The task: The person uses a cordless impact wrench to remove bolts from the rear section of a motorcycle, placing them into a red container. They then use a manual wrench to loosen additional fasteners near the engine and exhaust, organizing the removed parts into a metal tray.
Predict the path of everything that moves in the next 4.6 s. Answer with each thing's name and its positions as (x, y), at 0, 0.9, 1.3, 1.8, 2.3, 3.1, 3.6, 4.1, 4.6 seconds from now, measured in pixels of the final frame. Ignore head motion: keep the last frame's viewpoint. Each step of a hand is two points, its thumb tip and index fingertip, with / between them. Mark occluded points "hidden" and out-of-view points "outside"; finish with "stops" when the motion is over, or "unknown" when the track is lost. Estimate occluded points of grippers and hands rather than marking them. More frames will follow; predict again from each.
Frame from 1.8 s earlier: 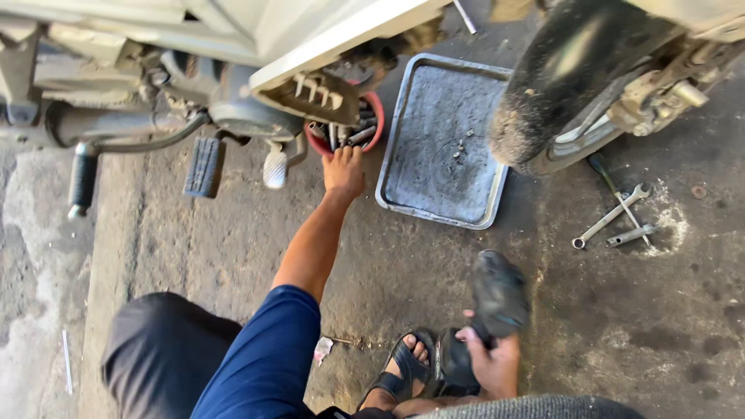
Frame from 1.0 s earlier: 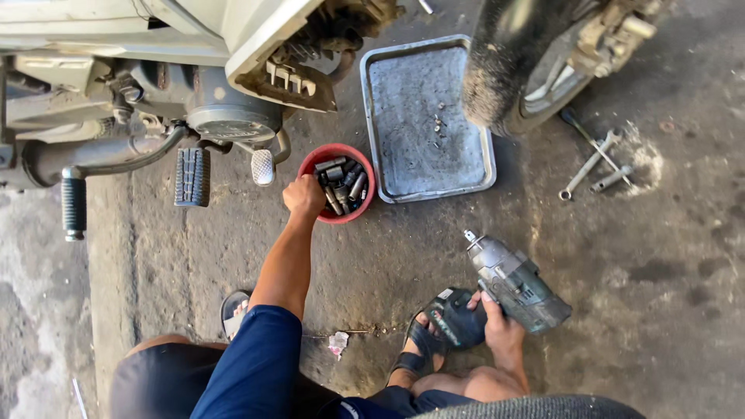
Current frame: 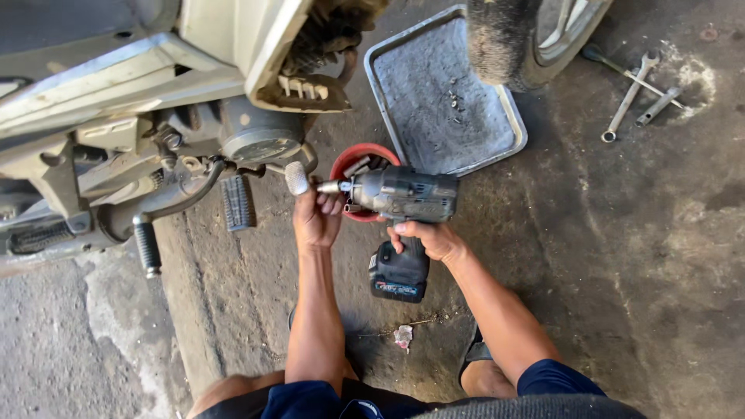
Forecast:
cordless impact wrench: (404, 218) (441, 220) (418, 215) (383, 178) (378, 179) (380, 172) (382, 174) (484, 180) (491, 181)
slim silver deep socket: (328, 187) (382, 191) (399, 145) (371, 86) (376, 88) (368, 84) (371, 82) (442, 133) (439, 140)
left hand: (309, 188)/(316, 189) (369, 187)/(371, 191) (411, 144)/(394, 129) (336, 315)/(327, 289) (288, 334)/(279, 302) (272, 217)/(228, 196) (273, 216)/(229, 196) (284, 216)/(234, 189) (282, 213)/(233, 186)
right hand: (395, 231)/(402, 246) (438, 234)/(420, 225) (413, 190)/(408, 211) (380, 147)/(379, 165) (380, 146)/(374, 170) (373, 139)/(368, 164) (375, 144)/(370, 167) (464, 170)/(475, 186) (472, 177)/(489, 189)

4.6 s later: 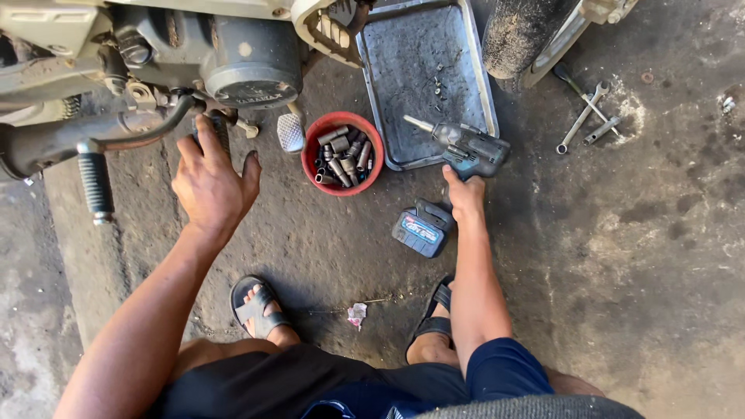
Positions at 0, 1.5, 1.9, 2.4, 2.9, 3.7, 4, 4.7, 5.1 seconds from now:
cordless impact wrench: (459, 172) (469, 201) (466, 202) (461, 206) (437, 206) (373, 139) (370, 133) (361, 126) (369, 125)
red plastic bowl of sockets: (342, 154) (342, 154) (342, 154) (342, 154) (342, 154) (334, 157) (310, 187) stops
slim silver deep socket: (418, 123) (453, 136) (448, 135) (450, 139) (449, 128) hidden hidden hidden hidden
left hand: (254, 167)/(202, 124) (454, 118)/(448, 124) (446, 116)/(442, 121) (455, 117)/(448, 114) (460, 125)/(453, 132) (313, 179)/(318, 186) (294, 216)/(295, 218) (166, 406)/(158, 403) (175, 396)/(170, 388)
right hand: (444, 165)/(454, 179) (465, 186)/(463, 198) (461, 188)/(461, 197) (460, 190)/(458, 198) (445, 186)/(433, 197) (379, 106)/(367, 128) (377, 95)/(363, 116) (369, 91)/(358, 109) (378, 95)/(365, 116)

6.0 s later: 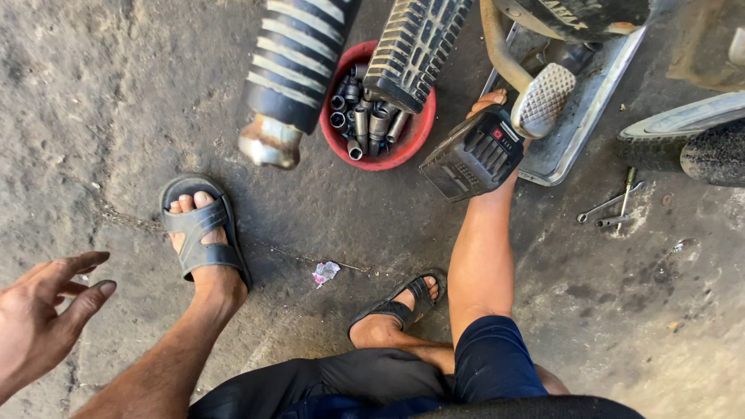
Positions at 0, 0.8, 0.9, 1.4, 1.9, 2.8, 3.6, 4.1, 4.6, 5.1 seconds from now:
cordless impact wrench: (489, 137) (497, 131) (492, 128) (490, 125) (489, 127) (553, 219) (523, 274) (515, 276) (508, 261) (505, 250)
slim silver deep socket: hidden hidden hidden hidden hidden (481, 164) (484, 214) (476, 220) (474, 216) (457, 237)
left hand: (109, 292)/(107, 261) (113, 310)/(106, 280) (115, 309)/(107, 278) (117, 302)/(109, 273) (139, 298)/(130, 270) (229, 193)/(222, 171) (230, 158)/(210, 127) (241, 154)/(226, 131) (241, 188)/(239, 172) (483, 237)/(457, 230)
right hand: (525, 113)/(506, 94) (550, 82)/(528, 71) (548, 84)/(525, 74) (557, 52)/(578, 38) (562, 65)/(538, 57) (531, 223)/(533, 224) (509, 272)/(504, 287) (502, 275)/(499, 283) (504, 266)/(495, 271) (489, 261)/(492, 271)

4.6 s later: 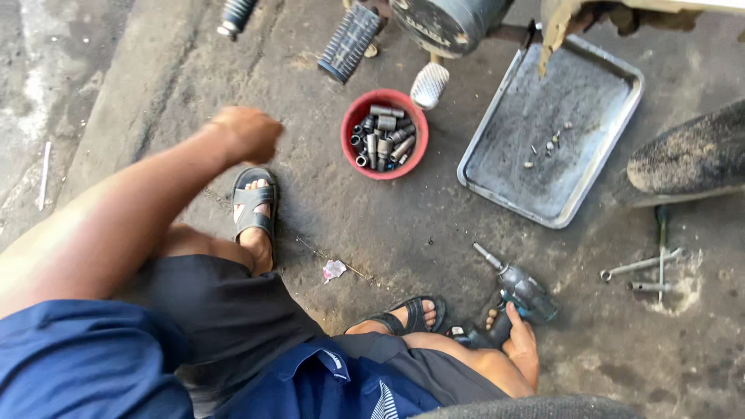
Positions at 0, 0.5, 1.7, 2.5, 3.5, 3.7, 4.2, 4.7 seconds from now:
cordless impact wrench: (516, 303) (502, 279) (413, 335) (452, 350) (419, 338) (413, 327) (398, 316) (399, 301)
slim silver deep socket: (487, 256) (446, 249) (405, 126) stops
left hand: (270, 150)/(274, 147) (454, 236)/(441, 237) (356, 115)/(360, 119) (426, 242)/(427, 238) (385, 141)/(378, 128) (385, 167)/(364, 153) (358, 135)/(364, 131) (364, 114)/(363, 118)
right hand: (509, 304)/(503, 313) (480, 283)/(493, 305) (391, 352)/(407, 332) (410, 349)/(425, 347) (414, 361)/(417, 356) (408, 350)/(410, 348) (393, 329)/(400, 328) (398, 305)/(404, 304)

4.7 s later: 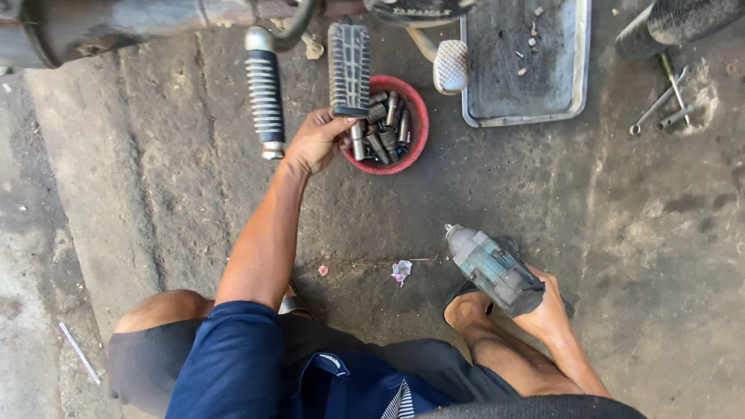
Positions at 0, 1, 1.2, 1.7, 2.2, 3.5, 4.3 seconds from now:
cordless impact wrench: (495, 271) (360, 204) (328, 211) (288, 126) (303, 97) (296, 108) (309, 158)
wide steel deep socket: (357, 142) hidden hidden (220, 14) hidden (211, 4) (249, 55)
left hand: (362, 123)/(361, 127) (178, 197)/(179, 211) (187, 165)/(194, 182) (241, 34)/(261, 53) (233, 1)/(257, 17) (217, 25)/outside outside
right hand: (501, 277)/(498, 270) (323, 271)/(321, 252) (281, 271)/(275, 256) (268, 161)/(278, 140) (210, 114)/(247, 88) (245, 132)/(274, 104) (254, 197)/(275, 173)

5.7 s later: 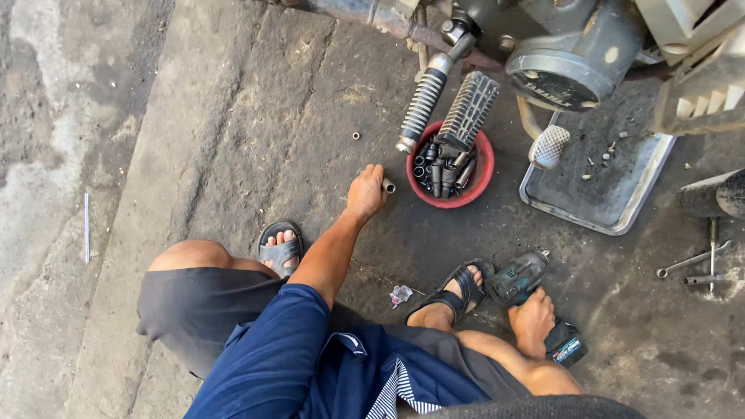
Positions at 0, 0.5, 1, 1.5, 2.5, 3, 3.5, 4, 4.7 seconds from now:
cordless impact wrench: (530, 297) (540, 317) stops
wide steel deep socket: (388, 185) (413, 203) (413, 214) (448, 221) (526, 258) (533, 243) (558, 251) (558, 250) (550, 249)
small silver nut: (356, 136) (356, 136) (356, 136) (348, 139) (489, 201) (507, 223) hidden hidden hidden
left hand: (385, 192)/(383, 182) (405, 210)/(402, 203) (382, 203)/(378, 204) (357, 145)/(356, 135) (491, 210)/(506, 198) (510, 227)/(520, 221) (521, 216)/(527, 217) (529, 222)/(535, 224) (535, 231)/(532, 237)
right hand: (520, 308)/(541, 293) (405, 221)/(413, 196) (404, 220)/(405, 212) (440, 226)/(443, 220) (514, 252)/(520, 244) (523, 244)/(530, 231) (550, 243)/(558, 243) (544, 242)/(555, 242) (537, 248)/(544, 238)

